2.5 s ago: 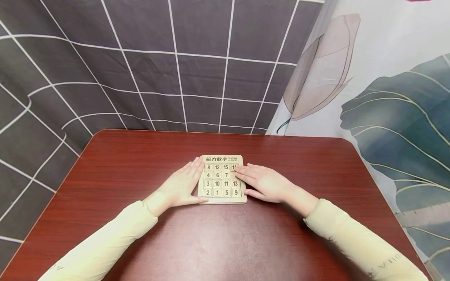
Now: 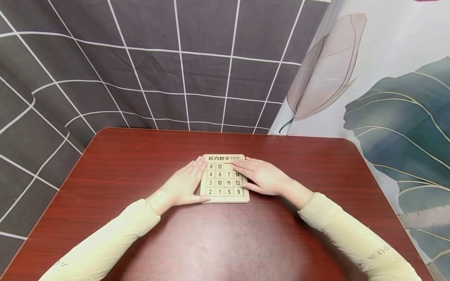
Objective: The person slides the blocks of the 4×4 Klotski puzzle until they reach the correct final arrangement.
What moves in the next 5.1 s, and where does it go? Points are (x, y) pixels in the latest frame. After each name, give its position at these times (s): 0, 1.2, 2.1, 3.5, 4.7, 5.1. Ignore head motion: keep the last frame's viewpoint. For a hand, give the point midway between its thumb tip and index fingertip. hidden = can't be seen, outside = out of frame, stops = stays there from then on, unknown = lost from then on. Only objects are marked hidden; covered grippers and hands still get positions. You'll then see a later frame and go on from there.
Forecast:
right hand: (239, 177) (234, 177) (217, 177) (218, 178) (219, 185) (218, 195)

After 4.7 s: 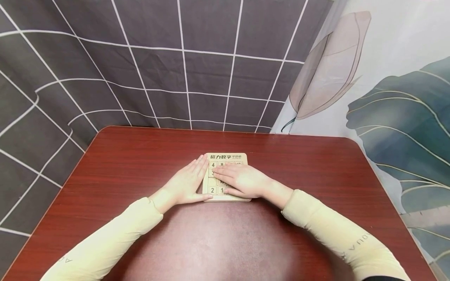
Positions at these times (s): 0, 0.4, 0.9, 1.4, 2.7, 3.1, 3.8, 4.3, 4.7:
number 5 tile: hidden hidden hidden hidden hidden (231, 191) (222, 191) stops
number 2 tile: (212, 190) (212, 190) (212, 183) stops
right hand: (221, 184) (220, 194) (220, 194) (224, 195) (230, 201) (241, 202) (231, 202) (249, 202) (246, 203)

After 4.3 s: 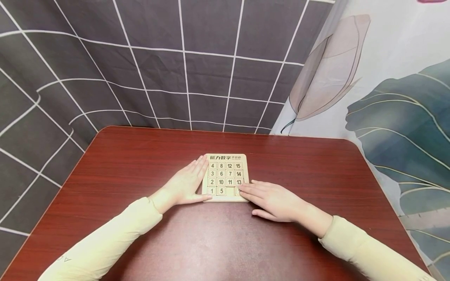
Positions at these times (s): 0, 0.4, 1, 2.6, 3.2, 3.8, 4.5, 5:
number 13 tile: (239, 182) (239, 182) (239, 182) (240, 191) stops
right hand: (248, 203) (245, 204) (245, 197) (247, 188) (248, 195) (246, 176) (247, 185) (238, 177)

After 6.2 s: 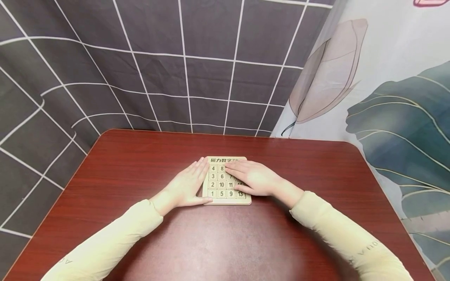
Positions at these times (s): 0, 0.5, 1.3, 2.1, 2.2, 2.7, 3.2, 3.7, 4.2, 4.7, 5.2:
number 2 tile: (213, 185) (213, 185) (213, 185) (213, 185) (213, 185) (213, 185) (213, 185) (213, 185) (213, 179) stops
right hand: (231, 179) (235, 178) (224, 178) (230, 177) (231, 178) (222, 186) (220, 180) (219, 186) (219, 190) (219, 193) (220, 199)

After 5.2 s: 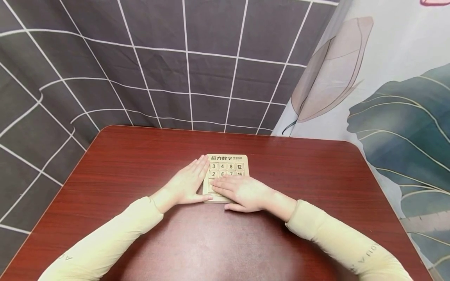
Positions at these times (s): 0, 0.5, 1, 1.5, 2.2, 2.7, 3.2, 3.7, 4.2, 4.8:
number 5 tile: (222, 192) (222, 192) (222, 192) (219, 192) (213, 192) stops
right hand: (221, 197) (220, 192) (230, 201) (227, 202) (221, 202) (235, 203) (237, 204) (233, 203) (251, 204) (242, 205)

